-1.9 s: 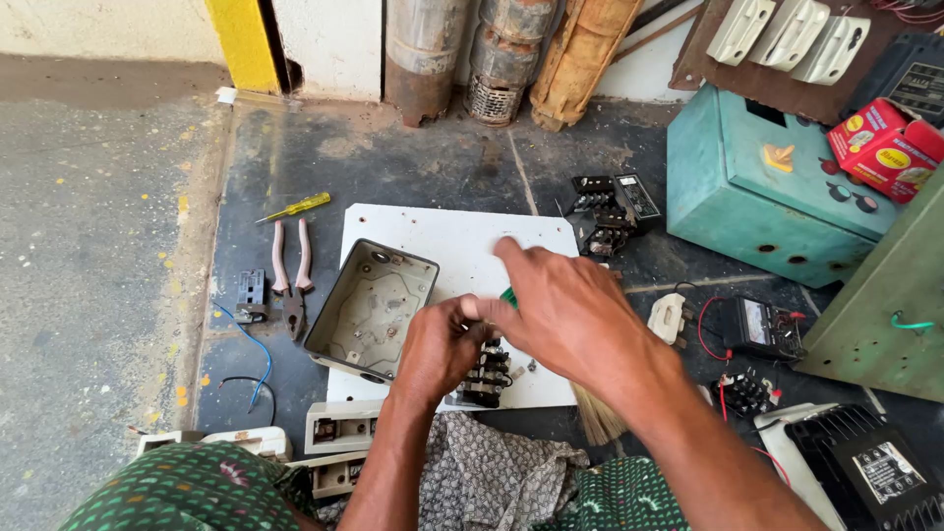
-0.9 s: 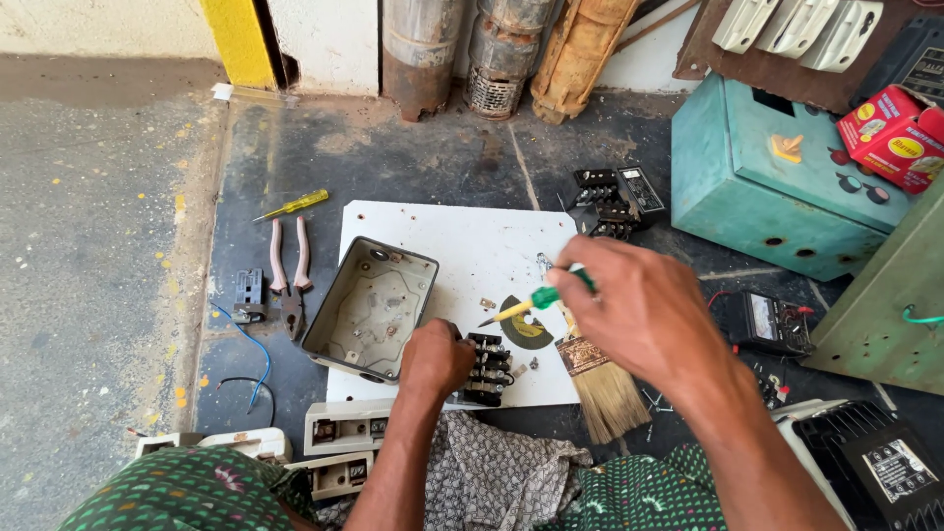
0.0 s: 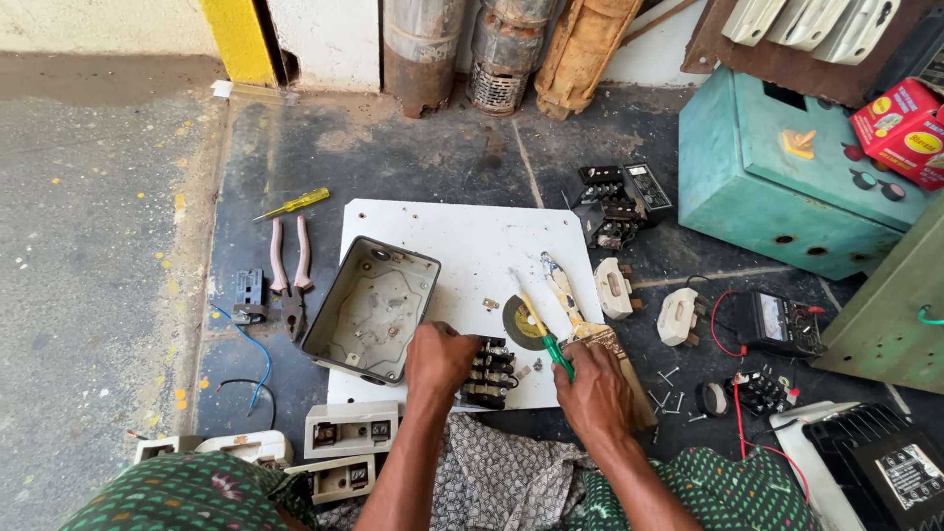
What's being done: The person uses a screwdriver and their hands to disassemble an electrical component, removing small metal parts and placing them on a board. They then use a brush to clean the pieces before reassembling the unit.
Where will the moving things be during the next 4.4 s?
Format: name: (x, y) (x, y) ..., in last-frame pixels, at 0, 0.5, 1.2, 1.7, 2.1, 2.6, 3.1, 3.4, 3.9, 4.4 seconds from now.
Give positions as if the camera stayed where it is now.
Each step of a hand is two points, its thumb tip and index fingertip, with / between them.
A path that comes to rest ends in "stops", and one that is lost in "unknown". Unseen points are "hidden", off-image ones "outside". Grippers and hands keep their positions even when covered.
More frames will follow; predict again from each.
small metal contact strip: hidden hidden (503, 334) (512, 335) (514, 345) (515, 358) (506, 360) stops
left hand: (468, 350)/(462, 349) (470, 346)/(468, 346) (503, 331)/(501, 333) (505, 331)/(506, 339) (502, 337)/(506, 345) (470, 349)/(477, 334) (479, 372)/(493, 357) (480, 366)/(494, 353) (479, 369)/(492, 344) (480, 375)/(500, 358)
right hand: (559, 366)/(567, 357) (530, 349)/(517, 339) (505, 346)/(500, 323) (521, 341)/(517, 328) (526, 348)/(522, 343) (527, 358)/(521, 356) (517, 357)/(515, 356) (516, 363)/(517, 357) (511, 363)/(522, 350) (515, 366)/(516, 360)

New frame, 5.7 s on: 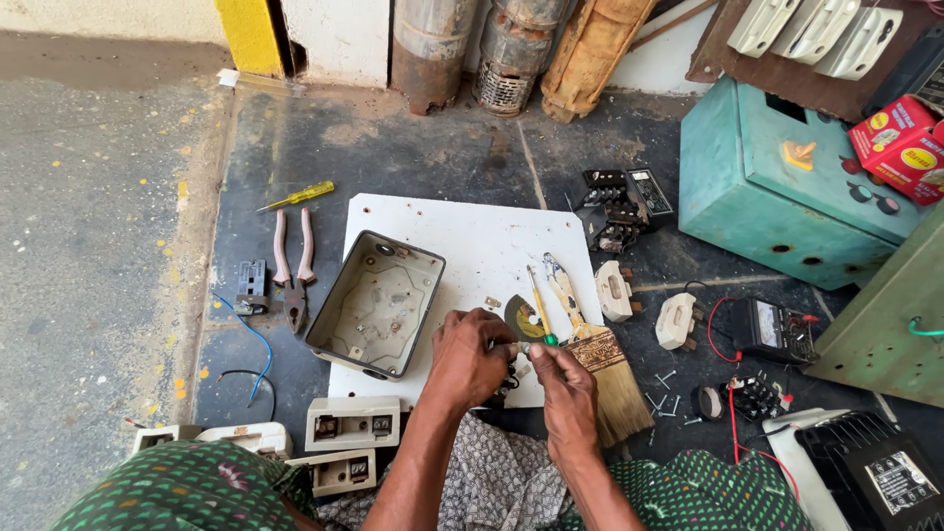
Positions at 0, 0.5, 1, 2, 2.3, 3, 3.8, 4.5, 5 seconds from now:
left hand: (511, 349)/(513, 343) (505, 344)/(505, 354) (510, 341)/(510, 353) (477, 345)/(491, 343) (480, 365)/(500, 354) (487, 371)/(502, 355) (491, 359)/(495, 342) (478, 364)/(500, 346) (492, 371)/(505, 359)
right hand: (534, 353)/(526, 350) (521, 361)/(516, 340) (525, 358)/(526, 333) (524, 362)/(525, 370) (522, 362)/(522, 370) stops

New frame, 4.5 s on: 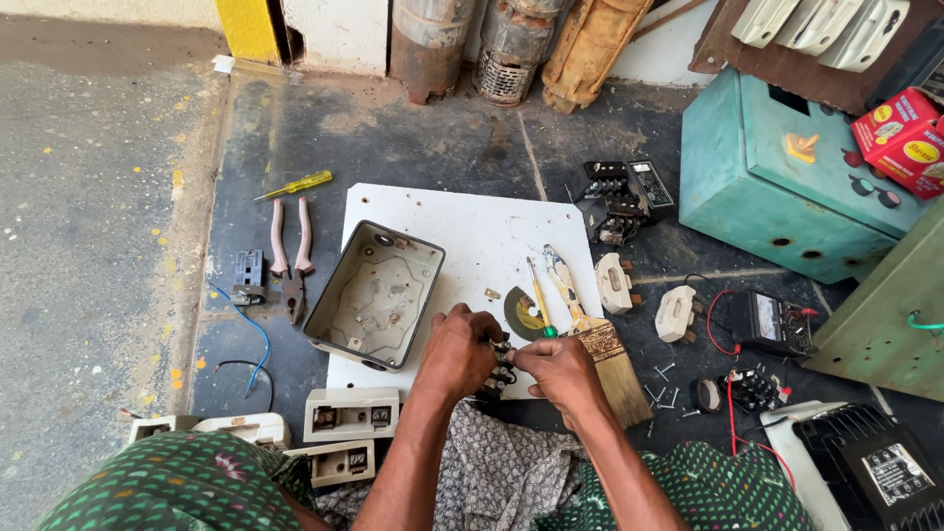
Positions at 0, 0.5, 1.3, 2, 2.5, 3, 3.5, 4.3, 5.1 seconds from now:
green-handled screwdriver: (547, 322) (547, 322) (545, 323) (556, 315) (586, 316) (578, 320) (570, 324) (570, 320) (561, 317)
black contactor block with metal terminals: (497, 367) (501, 370) (496, 365) (496, 363) (504, 385) stops
left hand: (476, 359)/(498, 340) (490, 366)/(503, 353) (474, 363)/(490, 334) (472, 336)/(496, 299) (532, 347)/(540, 341) (525, 346)/(532, 346) (516, 349)/(528, 346) (524, 345)/(527, 347) (530, 343)/(528, 331)
right hand: (511, 357)/(512, 361) (513, 358)/(513, 361) (556, 335)/(554, 333) (571, 339)/(585, 344) (601, 291)/(613, 292) (574, 291)/(599, 282) (571, 299)/(589, 285) (545, 306)/(564, 274) (532, 298)/(568, 274)

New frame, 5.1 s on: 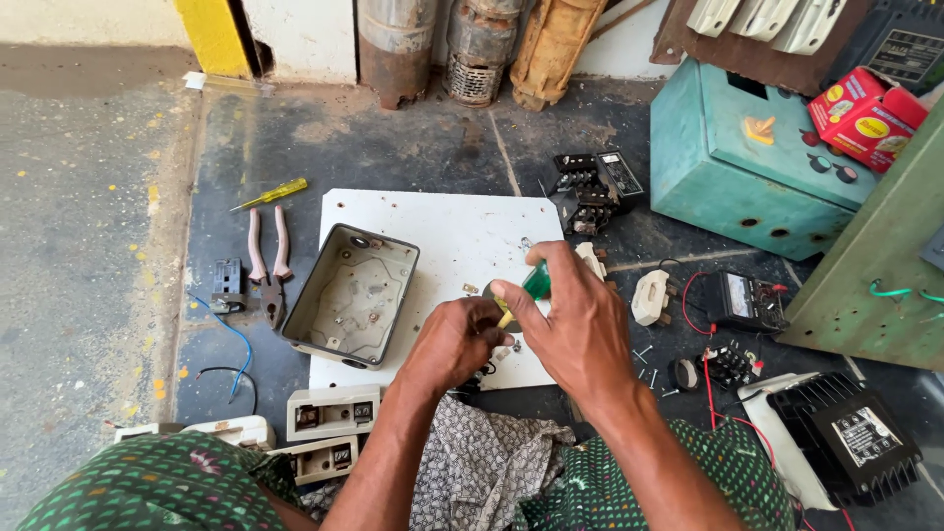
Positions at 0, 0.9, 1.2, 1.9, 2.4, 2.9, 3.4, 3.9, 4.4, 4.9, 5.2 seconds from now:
green-handled screwdriver: (519, 299) (510, 296) (511, 298) (507, 295) (504, 303) (515, 295) (524, 303) (531, 301) (529, 308) (530, 298) (575, 280)
black contactor block with metal terminals: (476, 376) (475, 375) (475, 374) (474, 375) (473, 374) (476, 374) (478, 377) (480, 374) (472, 345) stops
left hand: (504, 333)/(503, 321) (494, 326)/(504, 322) (499, 327)/(493, 337) (498, 327)/(489, 336) (485, 334)/(503, 333) (501, 327)/(494, 338) (500, 331)/(507, 331) (493, 331)/(501, 333) (487, 381)/(440, 311) (479, 374)/(447, 329) (454, 383)/(453, 321)
right hand: (499, 287)/(534, 262) (502, 302)/(501, 244) (492, 296)/(507, 260) (489, 289)/(516, 267) (501, 305)/(493, 260) (496, 299)/(505, 258) (508, 305)/(497, 254) (503, 311)/(501, 262) (508, 304)/(518, 264) (512, 307)/(505, 261) (569, 268)/(592, 263)

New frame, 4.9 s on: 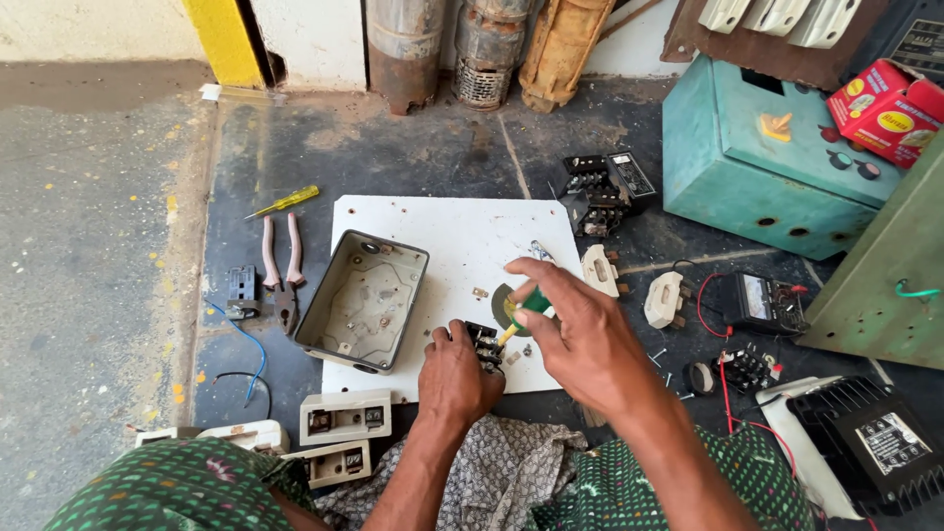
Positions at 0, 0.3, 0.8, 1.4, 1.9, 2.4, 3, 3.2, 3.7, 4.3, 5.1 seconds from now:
green-handled screwdriver: (522, 317) (570, 298) (552, 313) (523, 296) (520, 317) stops
black contactor block with metal terminals: (478, 351) (482, 353) (468, 343) (470, 331) (467, 331) (459, 325) (456, 322) (451, 320) (451, 320) (451, 320) (458, 346)
small brass contact plate: (479, 292) (479, 292) (479, 292) (479, 292) (479, 292) (477, 286) (490, 277) (488, 283) (500, 322) (503, 331) (484, 364)
left hand: (489, 381)/(457, 336) (464, 390)/(463, 328) (478, 362)/(437, 296) (453, 369)/(464, 303) (449, 371)/(455, 298) (443, 362)/(440, 298) (441, 314)/(445, 290) (470, 317)/(466, 289) (491, 334)/(493, 331) (498, 341)/(503, 356) (432, 350)/(433, 328)
right hand: (519, 315)/(512, 270) (577, 275)/(600, 270) (556, 328)/(574, 327) (546, 333)/(541, 321) (523, 343)/(525, 332) (490, 291)/(483, 285) (483, 285)/(484, 284) (493, 280)/(487, 287) (510, 324)/(507, 326) (517, 332)/(511, 322) (491, 366)/(489, 371)

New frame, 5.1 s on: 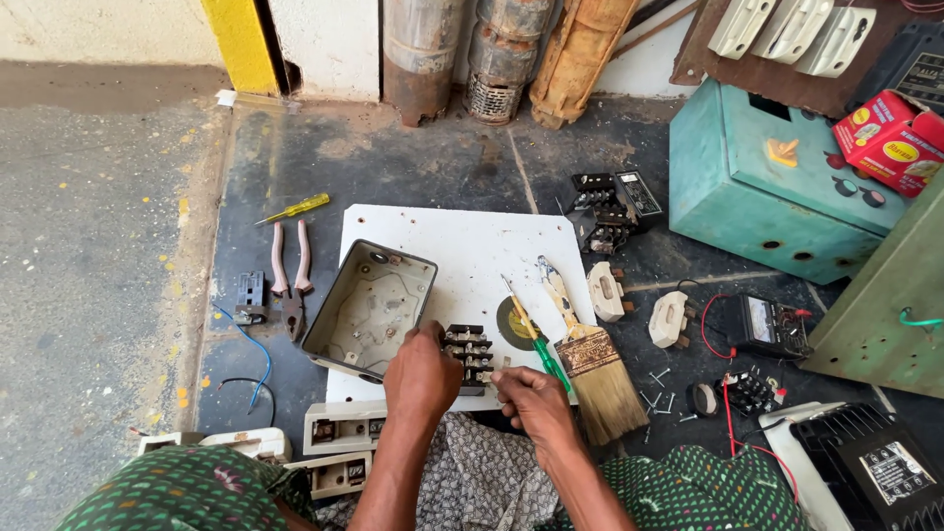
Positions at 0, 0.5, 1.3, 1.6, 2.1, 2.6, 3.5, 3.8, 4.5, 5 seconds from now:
black contactor block with metal terminals: (465, 358) (463, 359) (464, 360) (466, 358) (466, 357) (466, 357) (464, 360) (468, 362) (457, 339) (457, 339)
left hand: (438, 360)/(439, 338) (441, 359)/(440, 332) (444, 343)/(450, 337) (443, 344)/(449, 341) (450, 347)/(449, 341) (453, 347)/(448, 339) (449, 345)/(449, 335) (456, 340)/(460, 329) (513, 351)/(517, 345) (501, 357)/(505, 360)
right hand: (495, 378)/(493, 382) (489, 377)/(490, 383) (507, 382)/(499, 378) (505, 377)/(501, 374) (500, 376)/(498, 374) (485, 372)/(500, 360) (547, 387)/(566, 359) (557, 382)/(568, 373) (536, 294)/(547, 283) (499, 337)/(512, 327)

